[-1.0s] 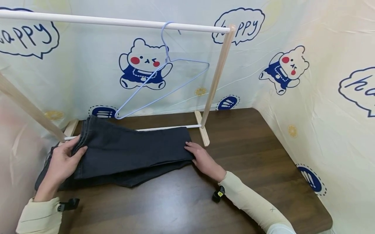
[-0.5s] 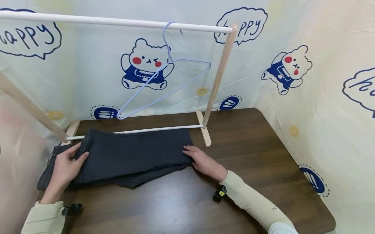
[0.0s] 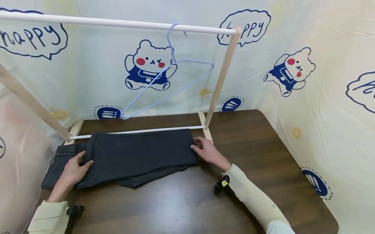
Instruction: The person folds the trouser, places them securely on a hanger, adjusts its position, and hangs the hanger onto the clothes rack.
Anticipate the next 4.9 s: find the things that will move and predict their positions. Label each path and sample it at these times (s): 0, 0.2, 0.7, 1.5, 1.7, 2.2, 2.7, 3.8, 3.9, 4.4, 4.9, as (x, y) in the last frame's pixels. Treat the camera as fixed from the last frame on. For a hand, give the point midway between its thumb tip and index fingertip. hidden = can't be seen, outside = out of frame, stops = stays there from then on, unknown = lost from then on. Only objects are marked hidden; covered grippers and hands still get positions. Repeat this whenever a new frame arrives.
dark gray trousers: (132, 157) (131, 158) (134, 158) (162, 159) (172, 158) (188, 156) (195, 156) (193, 154) (192, 154) (183, 157) (180, 160)
left hand: (80, 154) (80, 154) (84, 155) (118, 158) (128, 157) (148, 156) (156, 157) (162, 147) (160, 145) (134, 147) (127, 162)
right hand: (186, 144) (186, 143) (186, 144) (213, 139) (221, 138) (237, 133) (243, 137) (226, 143) (225, 144) (219, 148) (219, 150)

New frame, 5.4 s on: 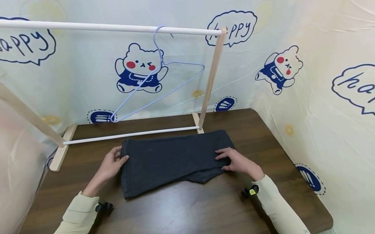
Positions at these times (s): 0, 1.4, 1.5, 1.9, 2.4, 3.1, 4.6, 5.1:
dark gray trousers: (175, 160) (183, 154) (182, 155) (181, 153) (181, 155) (190, 156) stops
left hand: (119, 151) (141, 163) (142, 165) (143, 167) (140, 168) (128, 150) (142, 91) (154, 85)
right hand: (213, 164) (213, 150) (212, 150) (210, 151) (209, 155) (208, 154) unknown

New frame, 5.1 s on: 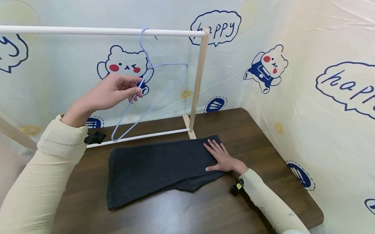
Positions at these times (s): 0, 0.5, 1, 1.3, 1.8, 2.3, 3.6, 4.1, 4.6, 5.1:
dark gray trousers: (165, 169) (165, 169) (165, 169) (165, 169) (165, 169) (165, 169) (165, 169) (165, 169) (165, 169) (146, 162)
light blue wire hanger: (151, 90) (154, 80) (141, 88) (152, 120) (168, 151) (176, 161) (186, 163) stops
left hand: (136, 88) (137, 87) (129, 102) (142, 131) (161, 159) (164, 168) (172, 165) stops

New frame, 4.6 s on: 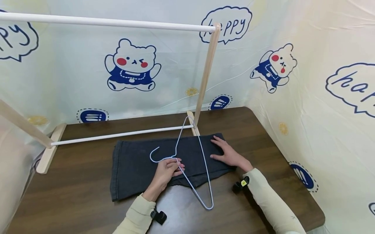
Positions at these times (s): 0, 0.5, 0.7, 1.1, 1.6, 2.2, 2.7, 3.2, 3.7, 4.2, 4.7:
dark gray trousers: (167, 155) (162, 157) (160, 157) (157, 158) (146, 164) (143, 165) (145, 166) (148, 166) stops
light blue wire hanger: (189, 160) (188, 160) (187, 160) (188, 160) (183, 161) stops
right hand: (206, 148) (219, 146) (219, 149) (209, 144) (181, 148) (174, 156) (177, 159) (176, 159) stops

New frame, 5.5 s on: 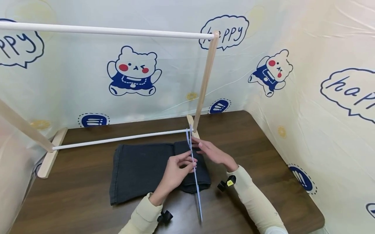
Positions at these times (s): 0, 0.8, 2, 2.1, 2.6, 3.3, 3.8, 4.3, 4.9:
dark gray trousers: (155, 168) (155, 168) (157, 168) (159, 167) (181, 156) (170, 159) (172, 151) (161, 156) (161, 164)
light blue wire hanger: (195, 166) (213, 157) (213, 155) (212, 155) (212, 151) (207, 153) (204, 151) stops
left hand: (188, 157) (176, 156) (185, 154) (186, 151) (183, 138) (162, 144) (168, 133) (139, 138) (127, 163)
right hand: (189, 140) (202, 138) (205, 138) (205, 137) (203, 133) (199, 136) (194, 133) (200, 130) (199, 133)

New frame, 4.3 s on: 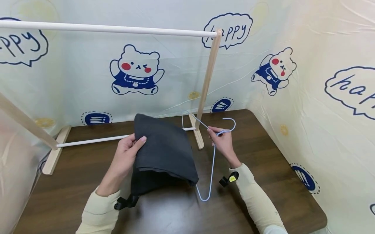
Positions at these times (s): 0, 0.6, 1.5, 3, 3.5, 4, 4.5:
dark gray trousers: (164, 155) (163, 162) (165, 162) (161, 163) (158, 162) (163, 147) (184, 161)
light blue wire hanger: (209, 147) (207, 147) (205, 148) (202, 148) (198, 144) (190, 129) (188, 108)
left hand: (142, 137) (130, 162) (146, 159) (195, 171) (199, 164) (192, 150) (187, 123)
right hand: (202, 129) (201, 131) (199, 132) (198, 138) (188, 132) (178, 112) (177, 87)

